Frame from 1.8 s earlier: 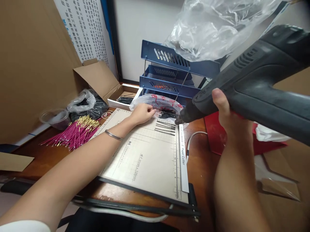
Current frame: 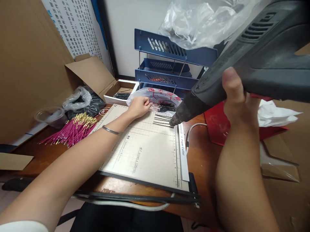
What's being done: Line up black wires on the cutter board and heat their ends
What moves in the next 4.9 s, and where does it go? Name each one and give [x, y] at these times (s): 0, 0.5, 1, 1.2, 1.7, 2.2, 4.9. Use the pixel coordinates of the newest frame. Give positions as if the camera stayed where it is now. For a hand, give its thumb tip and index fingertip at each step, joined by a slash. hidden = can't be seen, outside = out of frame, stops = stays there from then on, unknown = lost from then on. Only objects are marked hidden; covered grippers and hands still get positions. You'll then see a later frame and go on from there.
dark grey heat gun: [254, 57] [260, 56] [265, 57] [261, 61] [265, 56] [259, 57] [279, 62]
left hand: [151, 103]/[143, 105] [155, 97]/[142, 104] [146, 93]/[136, 100] [132, 83]/[126, 95] [120, 86]/[115, 92] [124, 88]/[118, 94] unknown
right hand: [223, 72]/[229, 57] [220, 74]/[229, 59] [224, 76]/[228, 64] [219, 78]/[224, 66] [226, 75]/[233, 61] [223, 75]/[224, 68] [247, 68]/[255, 54]

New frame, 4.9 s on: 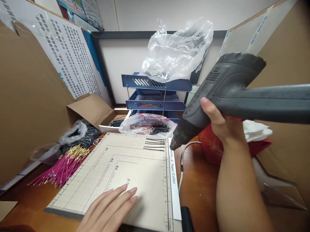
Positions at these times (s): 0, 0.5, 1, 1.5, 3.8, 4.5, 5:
dark grey heat gun: [221, 94] [218, 95] [227, 91] [219, 92] [208, 94] [213, 96] [165, 110]
bunch of short black wires: [155, 144] [155, 144] [155, 144] [156, 145] [149, 155] [155, 151] [146, 151]
right hand: [199, 100]/[205, 88] [202, 98]/[204, 90] [206, 99]/[214, 84] [199, 100]/[206, 86] [192, 101]/[196, 88] [192, 104]/[195, 95] [201, 99]/[174, 105]

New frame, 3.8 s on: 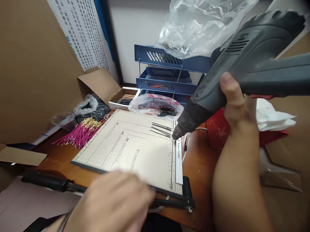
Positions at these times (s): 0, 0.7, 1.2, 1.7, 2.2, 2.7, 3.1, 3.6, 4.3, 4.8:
dark grey heat gun: [240, 70] [244, 73] [186, 85] [207, 93] [224, 118] [225, 120] [221, 125] stops
bunch of short black wires: [161, 130] [165, 128] [160, 126] [160, 126] [161, 128] [162, 131] [156, 131] stops
left hand: [143, 188]/[163, 172] [165, 147]/[164, 130] unknown
right hand: [219, 77]/[224, 64] [218, 81]/[221, 73] [235, 72]/[199, 79] [224, 104]/[210, 90] [225, 125]/[218, 118] [225, 131]/[217, 119] [177, 115]/[177, 116] [165, 128]/[175, 114] [164, 132]/[173, 114] [166, 132]/[174, 114]

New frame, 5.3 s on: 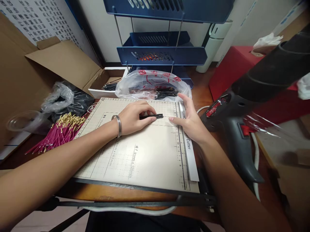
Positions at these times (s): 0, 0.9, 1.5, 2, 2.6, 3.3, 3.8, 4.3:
bunch of short black wires: [153, 116] [154, 115] [151, 117] [148, 126] hidden hidden hidden hidden
left hand: [156, 119]/[156, 117] [156, 116]/[155, 117] [154, 118]/[153, 116] [140, 127]/[139, 130] [103, 88]/[102, 83] [115, 71]/[114, 74] [163, 96]/[164, 93] [163, 94]/[163, 95]
right hand: [168, 119]/[176, 93] [168, 118]/[176, 94] [168, 117]/[176, 94] [171, 111]/[178, 94] [187, 97]/[182, 99] [194, 94]/[181, 95] stops

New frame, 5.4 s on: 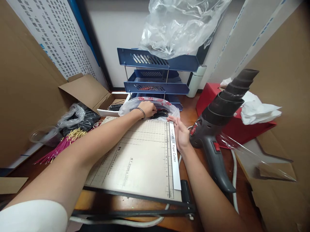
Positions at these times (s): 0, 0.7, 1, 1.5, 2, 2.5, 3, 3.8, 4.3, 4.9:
bunch of short black wires: hidden [157, 110] [154, 109] [153, 138] [152, 139] [152, 139] [152, 139] [153, 141] [160, 135] [159, 135]
left hand: [156, 112]/[156, 113] [157, 111]/[157, 111] [153, 109]/[153, 110] [150, 141]/[151, 138] [153, 114]/[152, 114] [156, 114]/[156, 113] [151, 113]/[152, 113] [154, 145]/[154, 141] [162, 139]/[163, 135] [160, 137]/[160, 137]
right hand: [179, 116]/[169, 117] [178, 116]/[169, 118] [179, 115]/[169, 117] [180, 114]/[169, 117] [179, 115]/[169, 117] [179, 115]/[168, 117] [179, 115]/[169, 117] [177, 116]/[168, 118] [171, 120]/[167, 118] [168, 126]/[166, 119]

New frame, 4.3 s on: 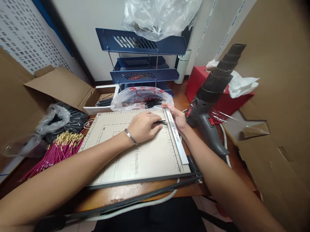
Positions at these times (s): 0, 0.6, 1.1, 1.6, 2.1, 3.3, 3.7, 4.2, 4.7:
single short black wire: hidden hidden hidden [162, 112] [159, 113] [161, 114] [161, 114] [160, 118] [160, 117]
left hand: [162, 126]/[162, 122] [160, 124]/[159, 124] [161, 123]/[159, 124] [163, 111]/[160, 113] [160, 114]/[157, 114] [160, 115]/[161, 115] [162, 113]/[161, 115] [162, 118]/[158, 119] [162, 117]/[160, 118]
right hand: [168, 106]/[163, 105] [166, 112]/[162, 106] [168, 110]/[165, 105] [166, 114]/[165, 113] [164, 116]/[160, 115] [163, 115]/[163, 116] [164, 115]/[164, 117] stops

